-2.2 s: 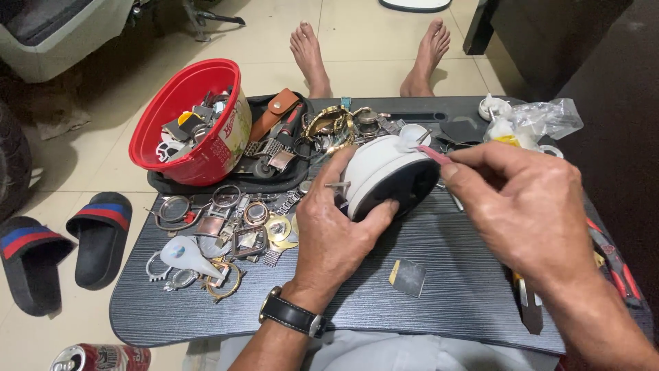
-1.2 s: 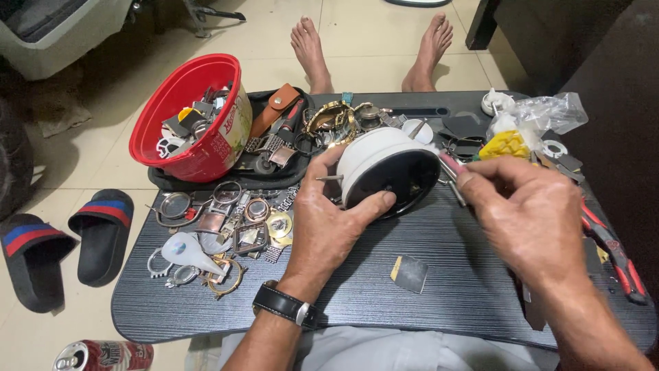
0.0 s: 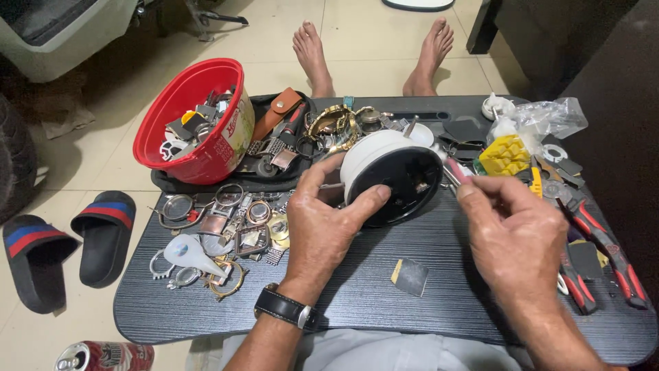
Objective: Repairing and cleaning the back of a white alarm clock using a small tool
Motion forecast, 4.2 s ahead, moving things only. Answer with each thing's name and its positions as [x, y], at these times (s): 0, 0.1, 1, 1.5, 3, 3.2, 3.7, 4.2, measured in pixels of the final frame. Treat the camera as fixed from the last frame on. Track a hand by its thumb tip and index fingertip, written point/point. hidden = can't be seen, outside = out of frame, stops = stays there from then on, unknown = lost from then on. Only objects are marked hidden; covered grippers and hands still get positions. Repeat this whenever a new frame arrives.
pink tweezers: [457, 172] [458, 166] [430, 181] [428, 182] [458, 150] [406, 188] [404, 193] [432, 196]
white cotton wad: [439, 151] [438, 145] [409, 160] [401, 163] [437, 126] [387, 170] [388, 175] [389, 176]
left hand: [384, 198]/[349, 158] [385, 200]/[352, 163] [379, 194]/[343, 157] [376, 197]/[341, 148] [380, 193]/[340, 146] [367, 178]/[340, 150] [375, 177]/[344, 161] [373, 182]/[342, 160]
right hand: [469, 195]/[472, 187] [466, 185]/[470, 178] [437, 201]/[435, 193] [441, 202]/[438, 192] [470, 169]/[468, 161] [417, 206]/[415, 197] [414, 213]/[408, 199] [433, 214]/[436, 197]

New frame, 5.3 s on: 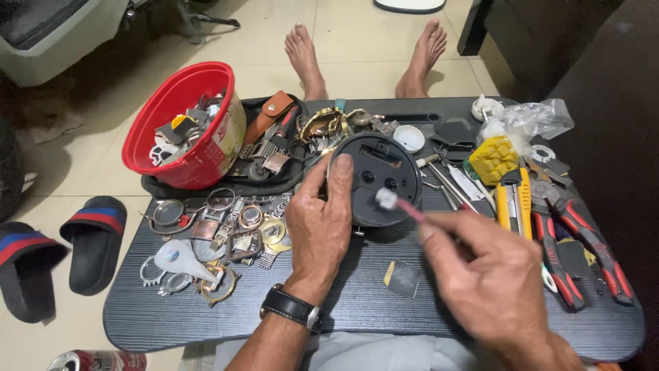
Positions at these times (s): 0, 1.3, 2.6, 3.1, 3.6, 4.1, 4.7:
pink tweezers: [414, 212] [376, 201] [431, 213] [439, 185] [439, 182] [436, 203] [435, 236]
white cotton wad: [386, 198] [351, 184] [407, 199] [417, 168] [418, 164] [413, 185] [409, 213]
left hand: [346, 165]/[340, 155] [332, 164]/[346, 172] [327, 163]/[346, 174] [334, 165]/[349, 188] [336, 165]/[348, 180] [330, 166]/[342, 171] [327, 163]/[334, 160]
right hand: [429, 236]/[422, 223] [390, 220]/[386, 210] [447, 235]/[447, 228] [453, 202]/[451, 200] [449, 194]/[448, 195] [448, 221]/[448, 219] [447, 263]/[450, 251]

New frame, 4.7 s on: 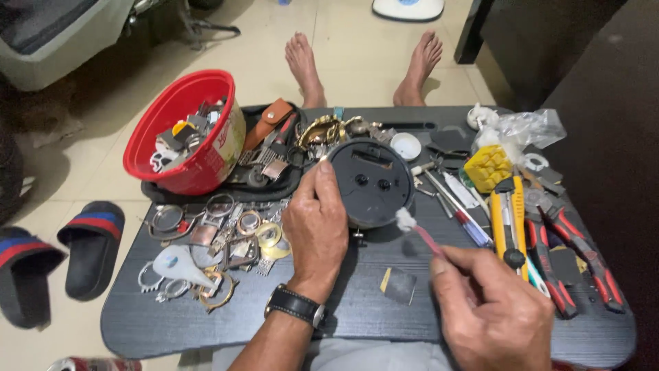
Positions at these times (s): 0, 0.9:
pink tweezers: [429, 242] [372, 223]
white cotton wad: [405, 220] [352, 207]
left hand: [325, 171]/[332, 167] [330, 165]/[346, 207]
right hand: [441, 269]/[444, 257] [390, 242]/[385, 233]

